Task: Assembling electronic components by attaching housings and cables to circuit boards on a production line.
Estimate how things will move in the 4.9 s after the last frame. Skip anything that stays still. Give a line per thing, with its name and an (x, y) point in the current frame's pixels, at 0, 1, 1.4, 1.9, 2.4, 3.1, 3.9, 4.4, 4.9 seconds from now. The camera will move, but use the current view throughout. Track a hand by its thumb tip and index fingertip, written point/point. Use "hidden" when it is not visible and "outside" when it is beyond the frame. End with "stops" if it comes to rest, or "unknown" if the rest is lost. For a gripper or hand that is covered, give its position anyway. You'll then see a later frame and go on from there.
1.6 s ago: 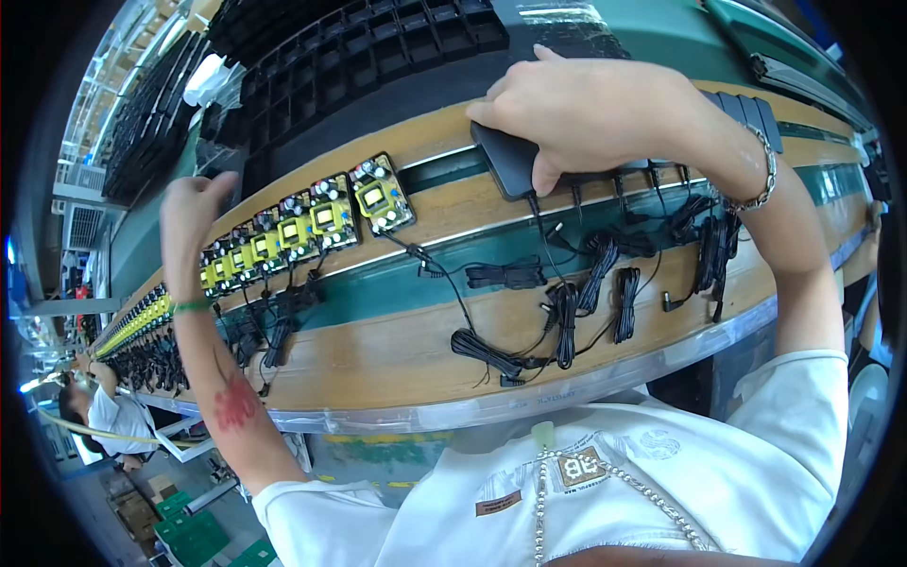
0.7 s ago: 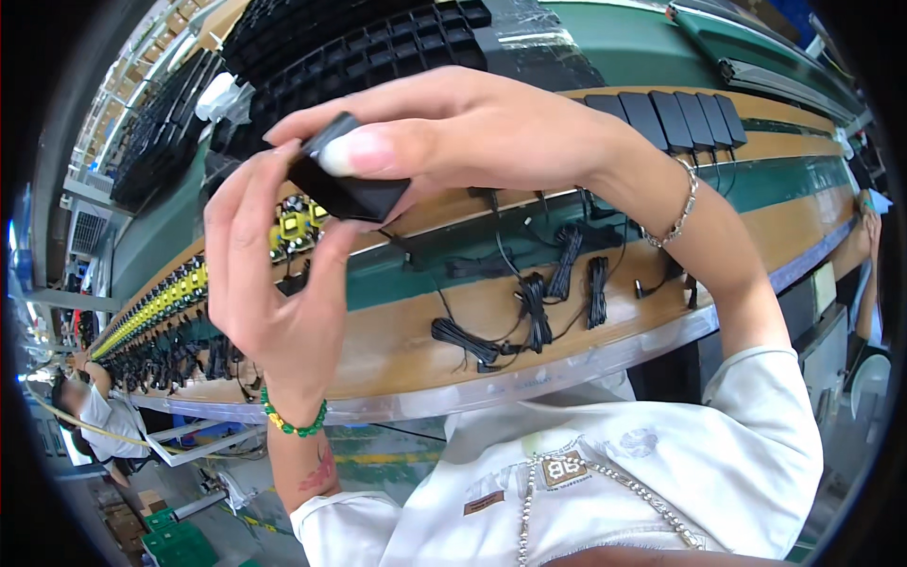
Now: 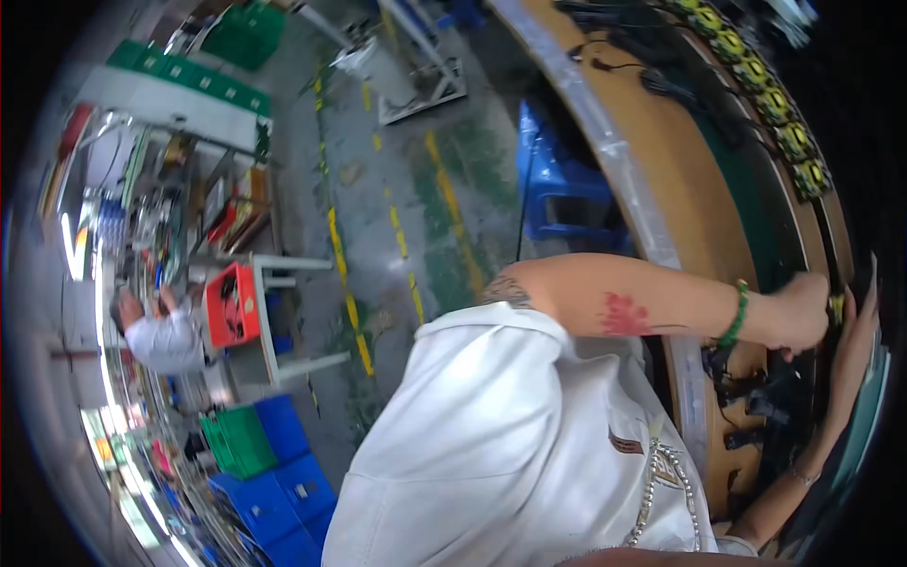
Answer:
black adapter cover: hidden hidden (859, 334) (859, 319) (859, 321) (837, 354) stops
black adapter cover: hidden hidden hidden hidden hidden hidden (723, 20) (857, 129) hidden
yellow circuit board with cable: (836, 306) (828, 328) (824, 350) (815, 339) (818, 338) hidden hidden hidden hidden
left hand: (804, 327)/(800, 348) (801, 340)/(796, 357) (819, 358)/(811, 379) (817, 344)/(800, 366) (817, 346)/(800, 370) (812, 363)/(798, 386) (727, 15)/outside unknown
right hand: (853, 301)/(869, 267) (848, 320)/(865, 286) (841, 335)/(871, 318) (832, 333)/(859, 313) (832, 337)/(857, 316) (813, 376)/(848, 337) (819, 385)/(844, 370) (830, 344)/(866, 292) unknown

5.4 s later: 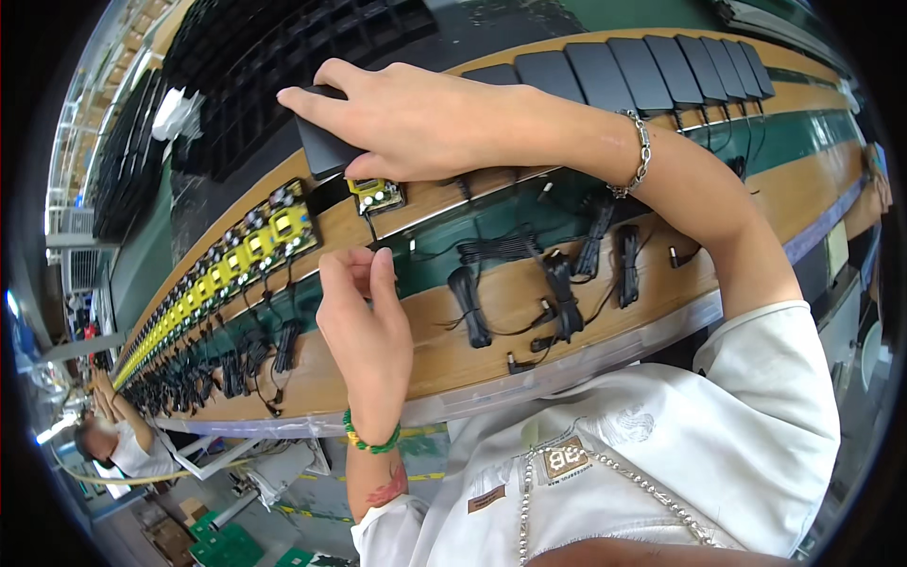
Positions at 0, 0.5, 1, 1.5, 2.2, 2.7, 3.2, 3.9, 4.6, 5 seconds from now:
black adapter cover: (327, 133) (371, 110) (364, 104) (347, 102) (339, 103) (359, 99) (398, 146) (403, 142) stops
yellow circuit board with cable: (377, 189) (412, 177) (408, 176) (401, 172) (402, 187) (406, 169) hidden hidden hidden hidden
left hand: (379, 262)/(364, 244) (402, 232)/(406, 206) (401, 238)/(430, 246) (389, 192)/(427, 213) (395, 193)/(426, 220) (407, 202)/(446, 222) (423, 202)/(463, 211) (429, 201)/(467, 199) (384, 319)/(368, 283) (399, 343)/(390, 320)
right hand: (373, 157)/(308, 91) (408, 134)/(348, 83) (414, 129)/(343, 89) (413, 140)/(344, 98) (403, 143)/(347, 99) (378, 130)/(349, 81) (446, 175)/(403, 101) (447, 158)/(415, 101) (495, 140)/(469, 70) (461, 119)/(443, 62)

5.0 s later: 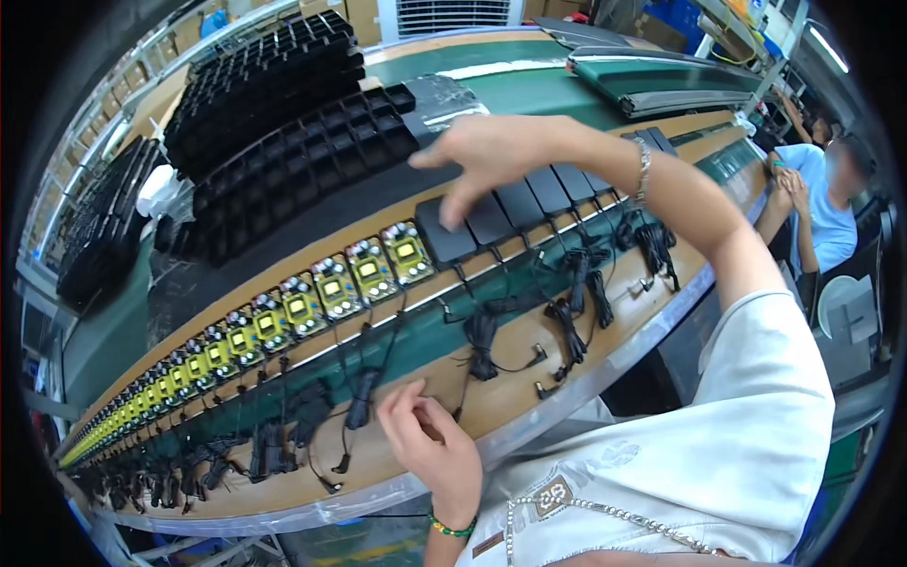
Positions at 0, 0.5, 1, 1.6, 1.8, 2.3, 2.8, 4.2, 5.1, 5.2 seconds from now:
black adapter cover: hidden (403, 145) (424, 293) (440, 319) (373, 209) (371, 213) (366, 212) (381, 208) (405, 247) (404, 248)
yellow circuit board with cable: (407, 252) (407, 252) (407, 252) (407, 252) (409, 259) (418, 259) (425, 251) (427, 257) hidden hidden
left hand: (430, 404)/(424, 381) (431, 409)/(430, 386) (373, 334)/(435, 283) (392, 347)/(384, 335) (397, 335)/(390, 323) (397, 311)/(401, 287) (376, 306)/(414, 295) (395, 287)/(431, 308) (414, 287)/(449, 299) (414, 287)/(449, 298)
right hand: (467, 217)/(448, 175) (426, 162)/(433, 158) (492, 319)/(487, 294) (458, 351)/(397, 284) (391, 235)/(354, 195) (392, 247)/(367, 204) (395, 247)/(372, 205) (406, 251)/(404, 217) (422, 260)/(386, 218) (422, 260)/(385, 218)

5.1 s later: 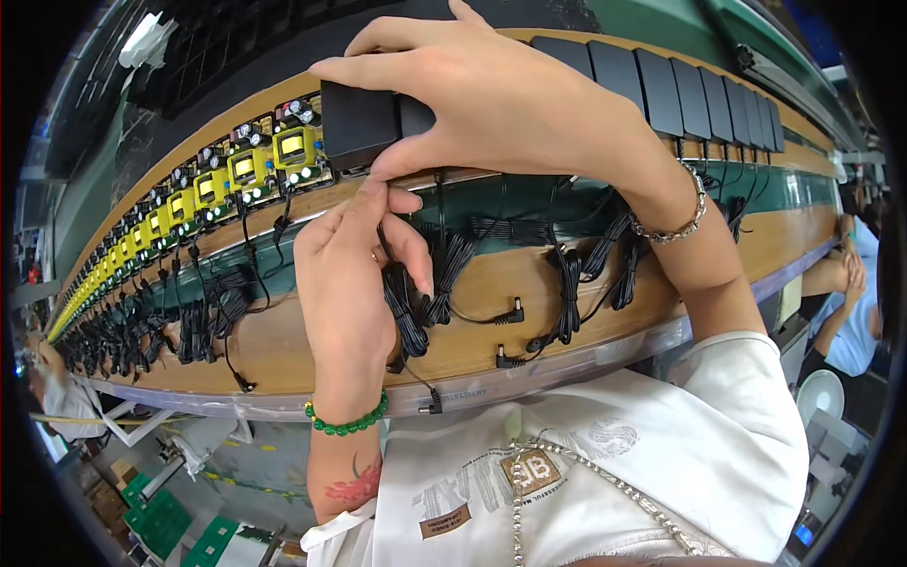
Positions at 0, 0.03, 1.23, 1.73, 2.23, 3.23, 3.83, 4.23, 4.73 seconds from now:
black adapter cover: (359, 122) (358, 123) (498, 98) hidden hidden hidden hidden hidden hidden
black adapter cover: hidden hidden hidden hidden outside (309, 274) (479, 128) (506, 124) (282, 85)
yellow circuit board with cable: (299, 143) (299, 143) (299, 143) (299, 143) (299, 143) (299, 143) (299, 143) (310, 142) (313, 159)
row of black power adapters: (658, 94) (658, 94) (758, 117) (830, 153) (821, 149) stops
left hand: (364, 181)/(412, 207) (364, 181)/(413, 207) (334, 348)/(330, 325) (345, 341)/(358, 320) (321, 362)/(335, 337) (398, 291)/(356, 246) (324, 267)/(291, 237) (324, 249)/(311, 235) (322, 240)/(321, 220)
right hand: (380, 146)/(340, 74) (381, 146)/(339, 75) (533, 132)/(524, 100) (772, 89)/(765, 52) (415, 10)/outside (383, 329)/(236, 236) (506, 155)/(458, 91) (536, 184)/(496, 133) (314, 119)/(265, 90)

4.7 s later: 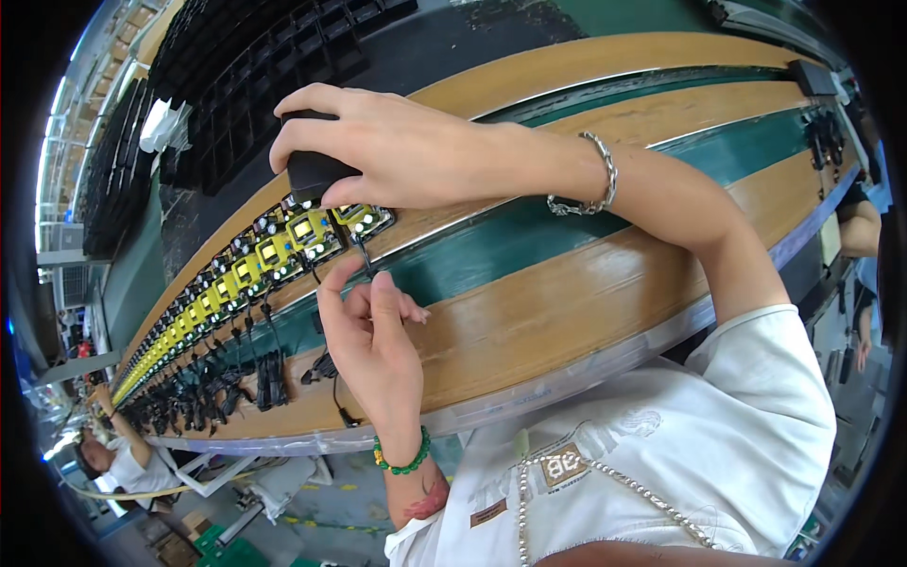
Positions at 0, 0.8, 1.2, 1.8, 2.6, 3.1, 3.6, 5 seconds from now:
black adapter cover: (317, 156) (423, 99) (413, 101) (421, 104) (451, 148) (451, 146) (447, 155) (438, 154)
yellow circuit board with cable: (360, 214) (470, 165) (473, 166) (475, 167) hidden hidden hidden hidden
left hand: (380, 281)/(376, 264) (443, 239)/(472, 236) (437, 205)/(479, 218) (447, 194)/(490, 226) (469, 204)/(512, 221) (478, 205)/(520, 223) (509, 237)/(511, 235) (367, 324)/(418, 269)
right hand: (352, 179)/(305, 163) (440, 143)/(400, 114) (429, 151)/(400, 124) (426, 152)/(400, 116) (485, 184)/(408, 113) (475, 166)/(432, 105) (482, 166)/(451, 117) (500, 361)/(426, 313)

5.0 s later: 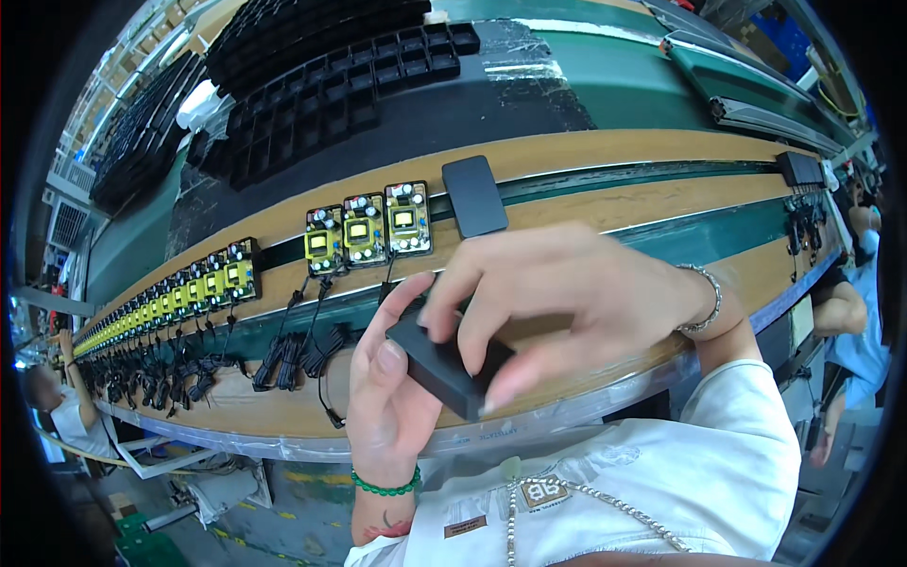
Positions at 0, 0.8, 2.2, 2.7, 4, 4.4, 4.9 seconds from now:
black adapter cover: (449, 357) (431, 164) (419, 154) (418, 158) (465, 204) (469, 216) (472, 204)
yellow circuit board with cable: (408, 218) (459, 229) (454, 233) (456, 230) hidden hidden hidden
left hand: (379, 324)/(430, 290) (440, 277)/(449, 260) (441, 248)/(467, 274) (449, 246)/(475, 283) (494, 255)/(523, 268) (515, 289)/(509, 280) (514, 298)/(501, 277)
right hand: (490, 368)/(440, 315) (448, 210)/(420, 153) (462, 197)/(444, 166) (448, 194)/(438, 160) (499, 223)/(488, 178) (484, 206)/(501, 179) (484, 199)/(502, 178)

